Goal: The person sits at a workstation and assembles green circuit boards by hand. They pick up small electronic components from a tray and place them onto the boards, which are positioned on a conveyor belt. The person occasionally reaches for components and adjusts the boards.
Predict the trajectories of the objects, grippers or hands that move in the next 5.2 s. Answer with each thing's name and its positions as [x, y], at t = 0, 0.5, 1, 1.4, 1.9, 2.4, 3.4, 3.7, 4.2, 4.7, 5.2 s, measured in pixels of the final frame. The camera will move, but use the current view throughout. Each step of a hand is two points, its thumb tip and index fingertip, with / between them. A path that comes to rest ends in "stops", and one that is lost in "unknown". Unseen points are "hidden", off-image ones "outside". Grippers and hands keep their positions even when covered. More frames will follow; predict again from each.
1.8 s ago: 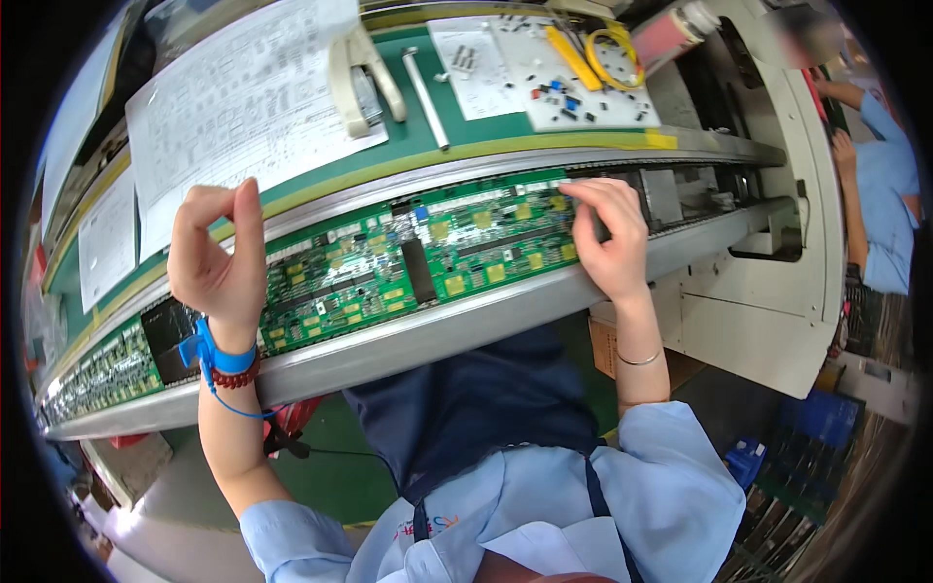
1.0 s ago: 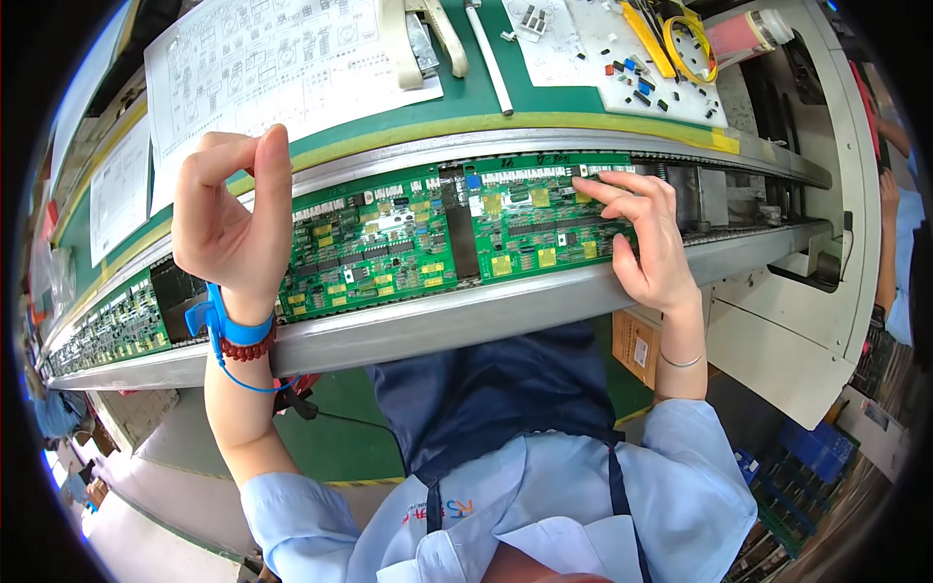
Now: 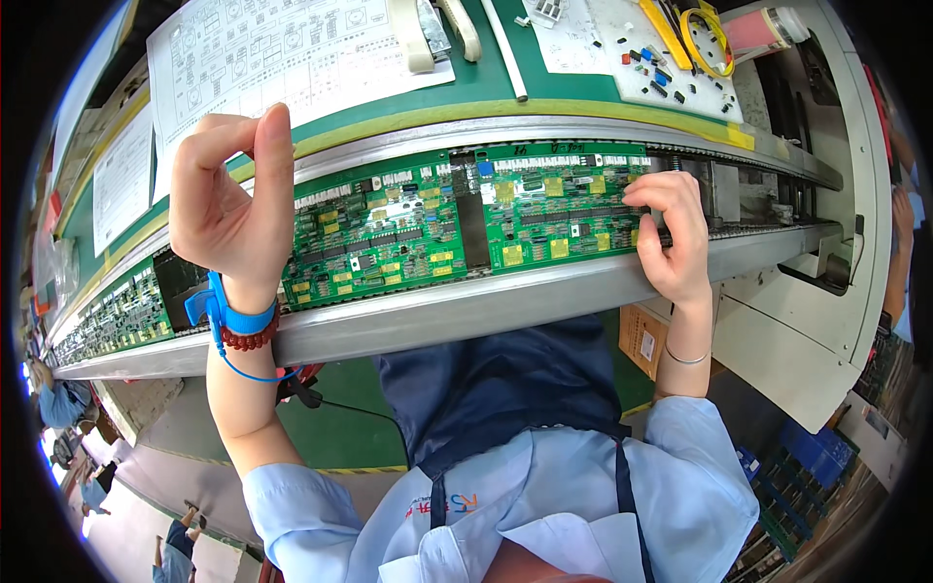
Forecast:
left hand: [281, 117]/[260, 126] [301, 116]/[282, 125] [387, 166]/[355, 170] [395, 179]/[367, 182] [372, 154]/[341, 165] [381, 109]/[347, 141] [279, 161]/[276, 176] [277, 154]/[276, 162] [283, 157]/[282, 164] stops
right hand: [649, 219]/[636, 201] [659, 211]/[650, 196] [662, 205]/[655, 198] [659, 210]/[653, 200] [656, 196]/[650, 188] [651, 180]/[645, 176] [620, 208]/[635, 208] [612, 202]/[627, 200] [620, 203]/[635, 198] stops

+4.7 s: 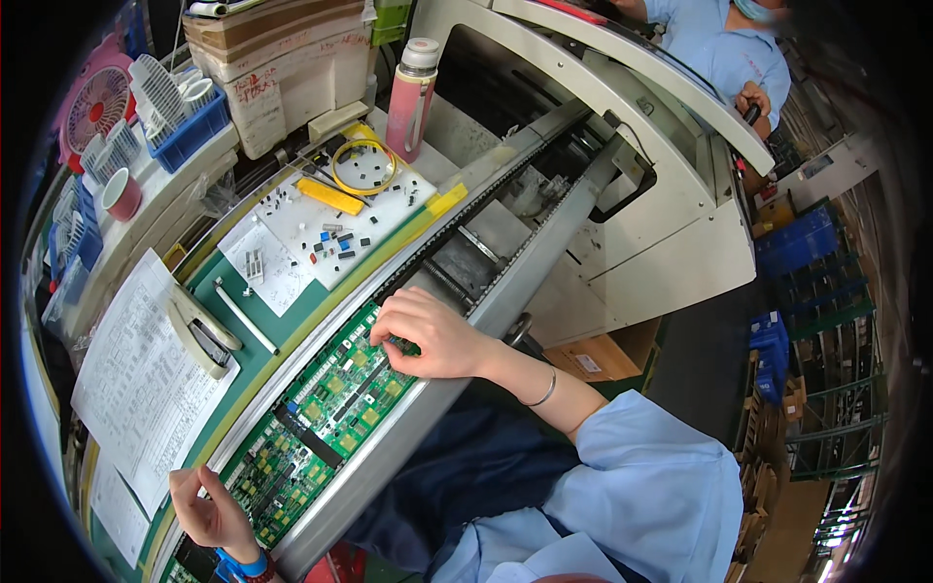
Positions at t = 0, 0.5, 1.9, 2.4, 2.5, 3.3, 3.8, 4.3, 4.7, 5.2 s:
left hand: [199, 468]/[202, 474] [198, 465]/[200, 472] [195, 463]/[199, 476] [182, 469]/[175, 469] [189, 469]/[182, 472] [186, 467]/[182, 470] [181, 466]/[180, 468] [180, 467]/[180, 473] [350, 473]/[328, 441] [391, 460]/[369, 430]
right hand: [390, 345]/[385, 340] [391, 344]/[386, 340] [394, 340]/[386, 338] [408, 337]/[392, 337] [414, 339]/[396, 338] [420, 358]/[405, 357] [420, 362]/[408, 355] [423, 362]/[408, 355] [413, 401]/[374, 394] [406, 408]/[371, 394]

